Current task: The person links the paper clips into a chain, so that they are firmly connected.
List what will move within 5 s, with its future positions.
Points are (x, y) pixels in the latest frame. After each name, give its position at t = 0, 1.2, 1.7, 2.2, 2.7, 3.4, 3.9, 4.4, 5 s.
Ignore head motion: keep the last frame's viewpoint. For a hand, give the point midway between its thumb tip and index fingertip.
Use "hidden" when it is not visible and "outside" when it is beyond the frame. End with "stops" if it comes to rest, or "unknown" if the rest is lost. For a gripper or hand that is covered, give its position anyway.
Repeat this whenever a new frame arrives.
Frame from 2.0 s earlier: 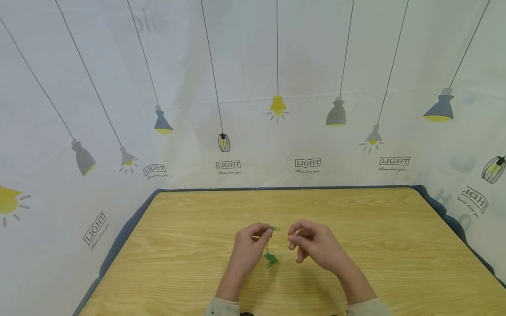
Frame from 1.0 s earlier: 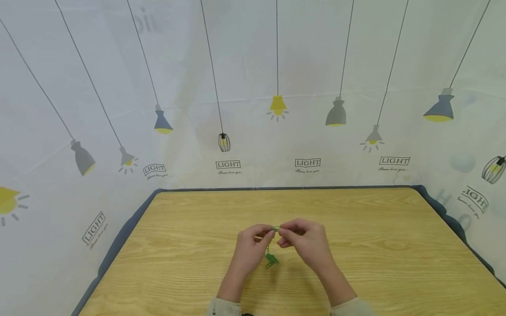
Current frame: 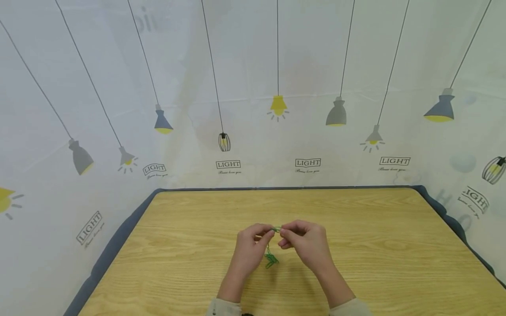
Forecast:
green paper clip chain: (270, 254) (269, 253) (268, 251) (270, 227) (271, 221) (275, 216) (282, 214) (288, 214) (289, 215)
left hand: (275, 227) (274, 227) (272, 225) (270, 223) (258, 219) (241, 216) stops
right hand: (280, 227) (280, 227) (285, 224) (296, 217) (303, 214) (312, 210) (326, 209) (334, 208) (337, 208)

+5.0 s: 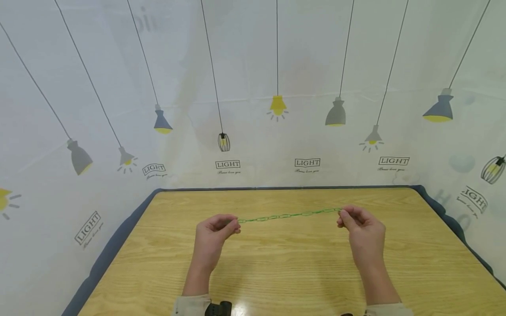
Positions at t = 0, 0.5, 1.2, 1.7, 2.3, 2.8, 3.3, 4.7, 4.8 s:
green paper clip chain: (289, 215) (287, 227) (277, 246) (278, 242) (278, 241) (279, 242) (285, 245) (291, 242) (291, 241)
left hand: (239, 217) (245, 214) (268, 218) (276, 220) (278, 220) (281, 221) (282, 219) (282, 230) (282, 230)
right hand: (336, 208) (329, 206) (291, 213) (285, 215) (286, 214) (286, 217) (285, 219) (294, 230) (293, 230)

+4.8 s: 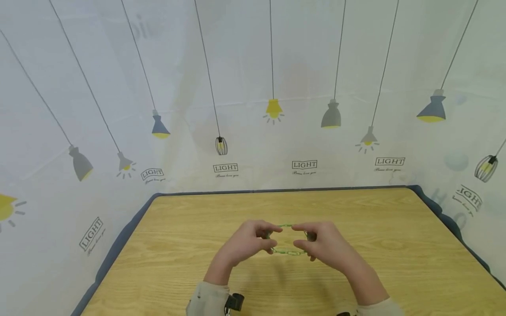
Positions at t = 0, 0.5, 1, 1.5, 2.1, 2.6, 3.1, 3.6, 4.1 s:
green paper clip chain: (288, 242) (287, 236) (286, 250) (288, 253) (289, 245) (288, 241) (287, 228) stops
left hand: (279, 232) (282, 229) (282, 243) (284, 247) (283, 241) (281, 235) (281, 224) (278, 219) (276, 225)
right hand: (290, 232) (289, 227) (289, 240) (289, 245) (294, 237) (293, 235) (293, 223) (295, 220) (297, 219)

